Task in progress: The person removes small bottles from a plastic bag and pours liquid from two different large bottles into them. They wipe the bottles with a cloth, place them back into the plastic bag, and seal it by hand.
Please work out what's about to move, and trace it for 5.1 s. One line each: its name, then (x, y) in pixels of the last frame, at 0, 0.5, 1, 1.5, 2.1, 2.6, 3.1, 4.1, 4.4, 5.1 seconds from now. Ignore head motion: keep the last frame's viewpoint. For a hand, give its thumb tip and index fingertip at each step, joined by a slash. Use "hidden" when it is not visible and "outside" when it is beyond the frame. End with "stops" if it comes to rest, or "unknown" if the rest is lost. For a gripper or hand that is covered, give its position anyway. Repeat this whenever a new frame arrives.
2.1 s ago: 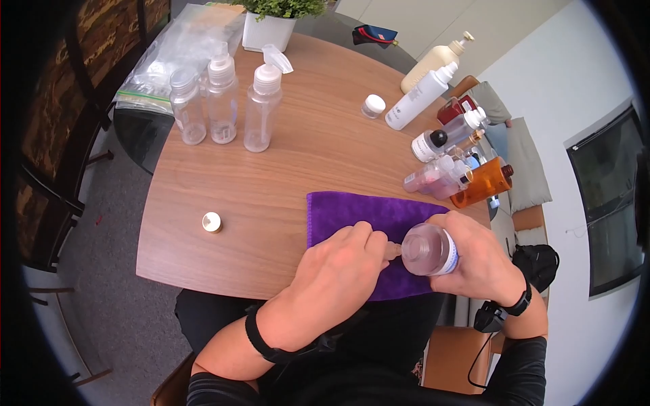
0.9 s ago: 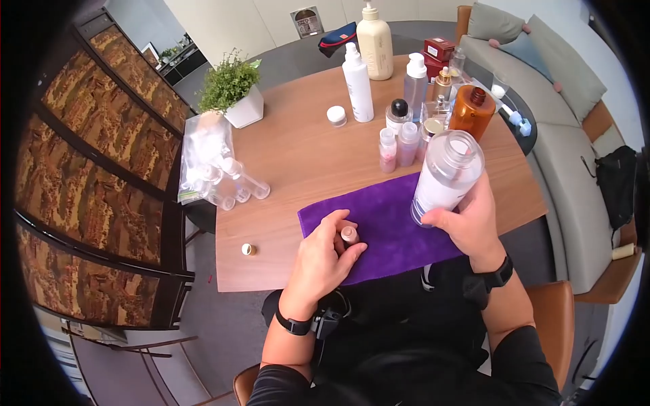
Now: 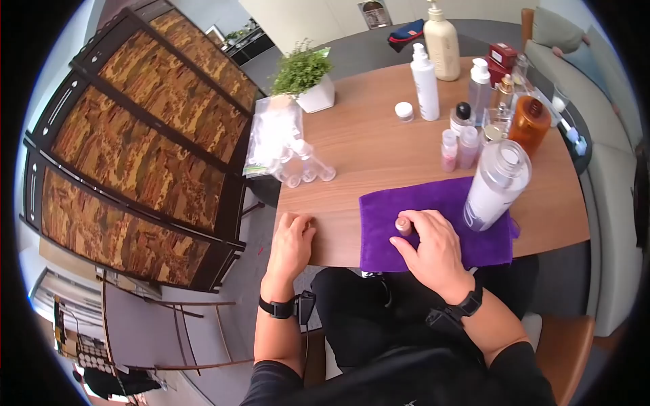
tiny glass vial: (403, 225) (403, 230) (402, 231) (412, 230) (410, 232) (412, 230) (411, 232) (413, 235) (412, 233) (409, 238)
small gold cap: (351, 227) (400, 227) (383, 220) (358, 215) (338, 211) stops
purple cloth: (435, 218) (435, 218) (435, 218) (435, 218) (435, 218) (444, 210) stops
left hand: (310, 230)/(309, 217) (395, 236)/(401, 217) (383, 231)/(382, 213) (362, 205)/(363, 190) (366, 251)/(352, 239) (409, 253)/(404, 241) (401, 243)/(396, 232) (402, 232)/(410, 227) (396, 244)/(402, 232) (392, 229)/(389, 212)
right hand: (397, 239)/(404, 218) (400, 237)/(407, 227) (399, 240)/(405, 230) (404, 236)/(415, 230) (403, 238)/(416, 234) (412, 238)/(415, 230) (413, 239)/(414, 230) (412, 240)/(415, 232) (412, 238)/(415, 231) (407, 238)/(413, 233)

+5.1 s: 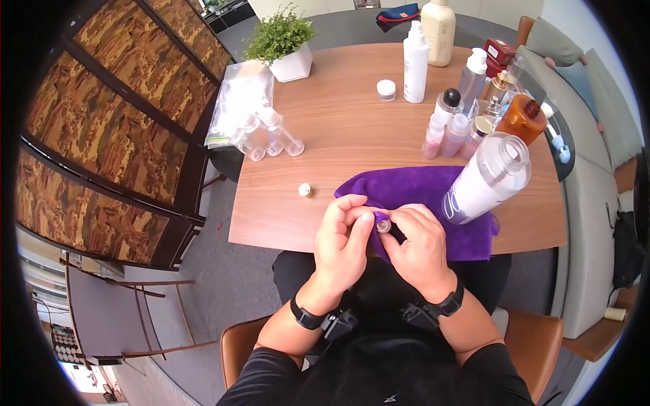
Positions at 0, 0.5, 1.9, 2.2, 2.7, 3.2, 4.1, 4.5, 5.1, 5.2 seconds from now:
tiny glass vial: (384, 225) (386, 220) (381, 226) (381, 221) (383, 193) (413, 143) stops
small gold cap: (306, 190) (306, 190) (400, 225) (388, 218) (403, 172) (414, 134) stops
purple cloth: (421, 199) (413, 212) stops
small clear pump bottle: (287, 139) (287, 139) (287, 139) (287, 139) (287, 139) (287, 139) (287, 138) (306, 151) (313, 154) (323, 160)
white pump head with tube: (269, 117) (269, 117) (269, 117) (269, 117) (269, 117) (269, 117) (269, 115) (294, 123) (298, 125) (300, 132)
left hand: (366, 214)/(364, 196) (312, 237)/(305, 226) (378, 247)/(403, 210) (376, 233)/(382, 205) (382, 204)/(386, 181) (413, 153)/(411, 114) (267, 120)/(267, 101) (284, 126)/(285, 112) (310, 140)/(294, 104) (320, 155)/(300, 110)
right hand: (381, 225)/(388, 221) (378, 229)/(384, 221) (383, 227)/(390, 220) (381, 231)/(388, 219) (380, 241)/(399, 204) (410, 265)/(417, 242) (410, 260)/(415, 244) (407, 260)/(413, 241) stops

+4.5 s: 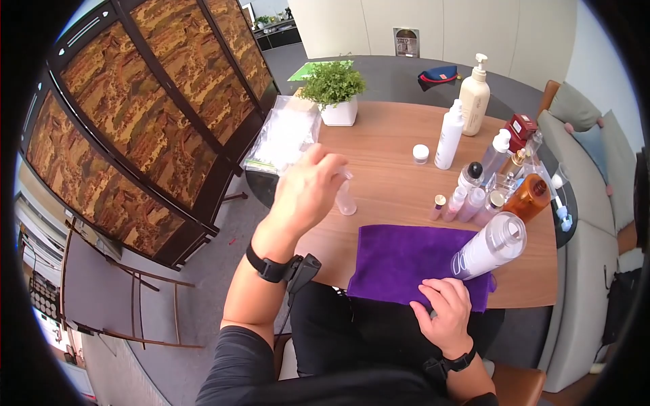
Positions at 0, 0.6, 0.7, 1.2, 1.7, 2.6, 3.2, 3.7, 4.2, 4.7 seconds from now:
large clear bottle with white label: (490, 247) (490, 247) (490, 247) (490, 247) (490, 247) (490, 247) (490, 247) (484, 249) (468, 263) (453, 264)
small clear pump bottle: (344, 198) (350, 201) (359, 209) (418, 276) (427, 281) (430, 277) (410, 264) (422, 265) (431, 262) (433, 264)
white pump head with tube: (342, 174) (346, 177) (350, 185) (392, 231) (382, 224) (367, 237) stops
left hand: (335, 175)/(338, 163) (354, 192)/(348, 159) (362, 207)/(354, 168) (386, 236)/(388, 213) (381, 228)/(373, 218) (369, 243)/(362, 210) (406, 280)/(402, 250) stops
right hand: (414, 304)/(423, 289) (416, 305)/(425, 289) (414, 307)/(425, 288) (403, 288)/(424, 265) (403, 292)/(426, 268) (400, 285)/(423, 264) (437, 309)/(479, 294) (470, 255)/(508, 218) (450, 285)/(470, 239) (449, 285)/(452, 245)

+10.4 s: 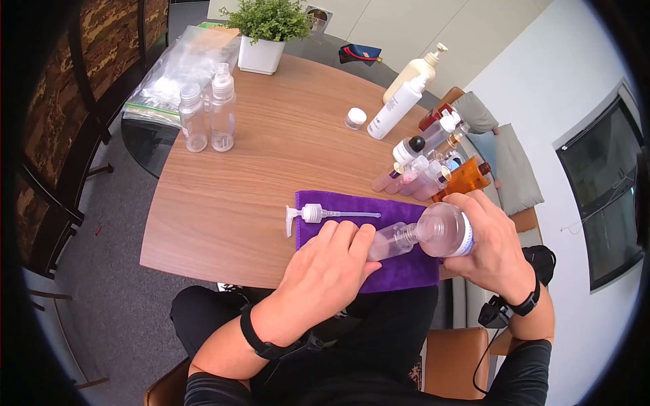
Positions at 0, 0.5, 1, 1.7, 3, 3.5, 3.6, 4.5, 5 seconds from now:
large clear bottle with white label: (445, 230) (475, 215) (468, 213) stops
small clear pump bottle: (391, 241) (384, 242) (359, 247) (379, 235) (373, 246) (371, 247) (373, 248) stops
white pump head with tube: (312, 213) (312, 213) (312, 213) (312, 213) (420, 240) (400, 237) hidden hidden hidden
left hand: (371, 268)/(370, 232) (370, 267)/(371, 231) (364, 264)/(370, 231) (363, 268)/(361, 225) (412, 259)/(422, 237) (378, 273)/(407, 221) (399, 276)/(441, 219) (396, 274)/(408, 231) (418, 266)/(454, 223)
right hand: (452, 254)/(446, 201) (452, 230)/(472, 186) (451, 221)/(474, 190) (383, 253)/(393, 220) (384, 265)/(402, 222) stops

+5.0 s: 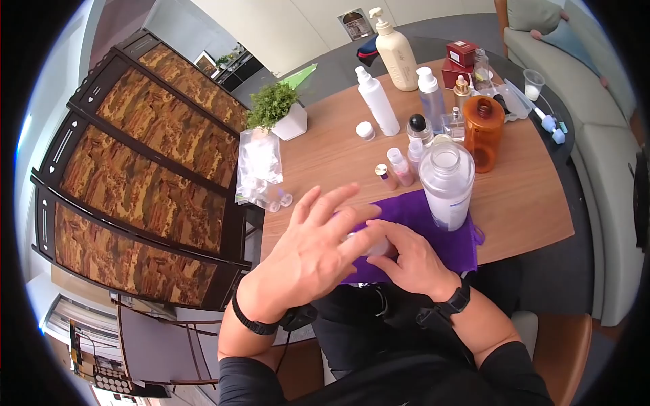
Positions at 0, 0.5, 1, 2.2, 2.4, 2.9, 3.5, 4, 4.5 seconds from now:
small clear pump bottle: (379, 246) (375, 246) (376, 246) (361, 176) stops
white pump head with tube: hidden (363, 247) hidden (343, 159) (351, 161) (347, 156) stops
small clear spray bottle: (278, 196) (278, 196) (278, 196) (278, 196) (278, 196) (278, 196) (282, 196) (382, 238) (411, 222)
white spray head with clear cap: hidden hidden hidden hidden hidden hidden (260, 186) (316, 224) (318, 220)
left hand: (358, 264)/(374, 224) (371, 269)/(378, 215) (364, 264)/(368, 239) (343, 171)/(347, 149) (351, 173)/(354, 142) (232, 177)/(217, 159) (276, 197)/(265, 181) (356, 248)/(353, 219) (341, 220)/(338, 208)
right hand: (372, 260)/(371, 222) (372, 261)/(373, 231) (372, 259)/(373, 231) (369, 259)/(374, 234) (368, 260)/(372, 237) (370, 259)/(372, 237) (372, 256)/(373, 237) (371, 257)/(370, 220) (385, 245)/(388, 217)

